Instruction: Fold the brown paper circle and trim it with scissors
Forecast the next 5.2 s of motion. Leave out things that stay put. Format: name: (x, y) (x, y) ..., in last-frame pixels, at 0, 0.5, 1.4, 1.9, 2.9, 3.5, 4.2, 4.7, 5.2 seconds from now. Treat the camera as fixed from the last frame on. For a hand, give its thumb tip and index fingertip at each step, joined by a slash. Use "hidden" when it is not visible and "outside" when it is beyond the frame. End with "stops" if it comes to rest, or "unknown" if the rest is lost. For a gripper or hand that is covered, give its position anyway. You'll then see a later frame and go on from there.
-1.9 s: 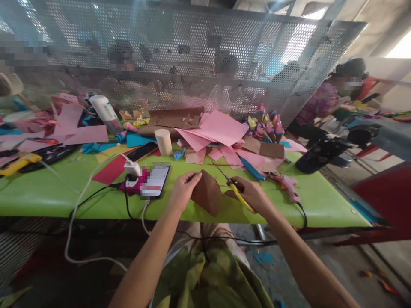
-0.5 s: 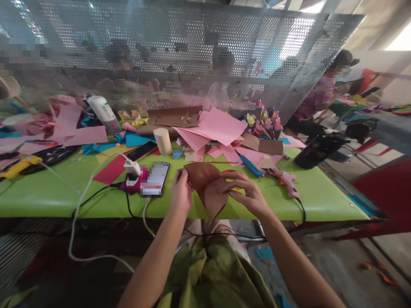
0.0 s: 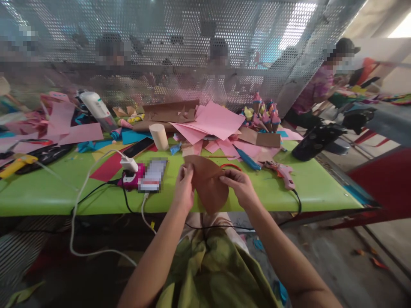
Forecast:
brown paper circle: (207, 181) (208, 180) (196, 178) (199, 180) (205, 171) (194, 165) (188, 162) (196, 165) (199, 166)
yellow-handled scissors: (227, 170) (227, 170) (227, 170) (227, 170) (227, 170) (217, 178) (214, 186) (209, 198) (208, 198)
left hand: (194, 164)/(192, 168) (211, 181)/(207, 177) (197, 180)/(191, 177) (199, 182)/(193, 176) (192, 175)/(192, 172) (185, 172)/(183, 172) (179, 170)/(178, 169) (187, 173)/(187, 171) (190, 174)/(190, 172)
right hand: (218, 178)/(219, 178) (221, 176)/(220, 178) (234, 178)/(233, 186) (226, 186)/(230, 178) (232, 162)/(224, 160) (235, 182)/(222, 171) unknown

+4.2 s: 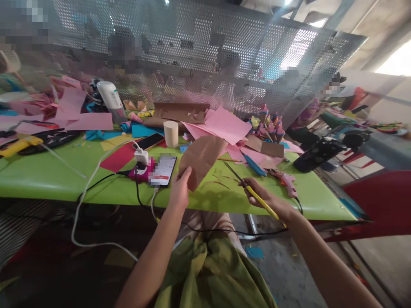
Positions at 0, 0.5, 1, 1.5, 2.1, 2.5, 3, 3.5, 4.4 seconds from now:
brown paper circle: (200, 160) (210, 163) (213, 164) (214, 165) stops
yellow-handled scissors: (237, 182) (243, 189) stops
left hand: (193, 166)/(189, 166) (202, 169)/(199, 168) (205, 171)/(202, 170) (206, 172)/(205, 170) stops

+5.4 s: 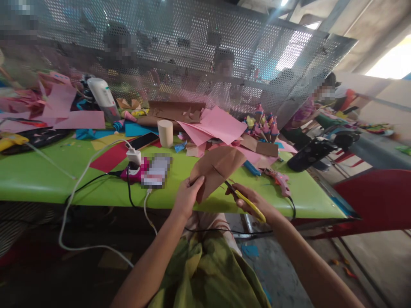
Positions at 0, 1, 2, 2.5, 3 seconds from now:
brown paper circle: (215, 169) (212, 172) (213, 178) (214, 179) (206, 176)
yellow-handled scissors: (236, 192) (234, 191) (235, 190) (235, 190) (236, 181)
left hand: (208, 176)/(208, 175) (207, 177)/(206, 177) (213, 181)/(212, 180) (215, 181)/(215, 182) (208, 174)/(206, 175)
right hand: (235, 202)/(227, 197) (234, 202)/(227, 198) (232, 198)/(227, 197) (231, 195)/(224, 193) (229, 184)/(226, 187)

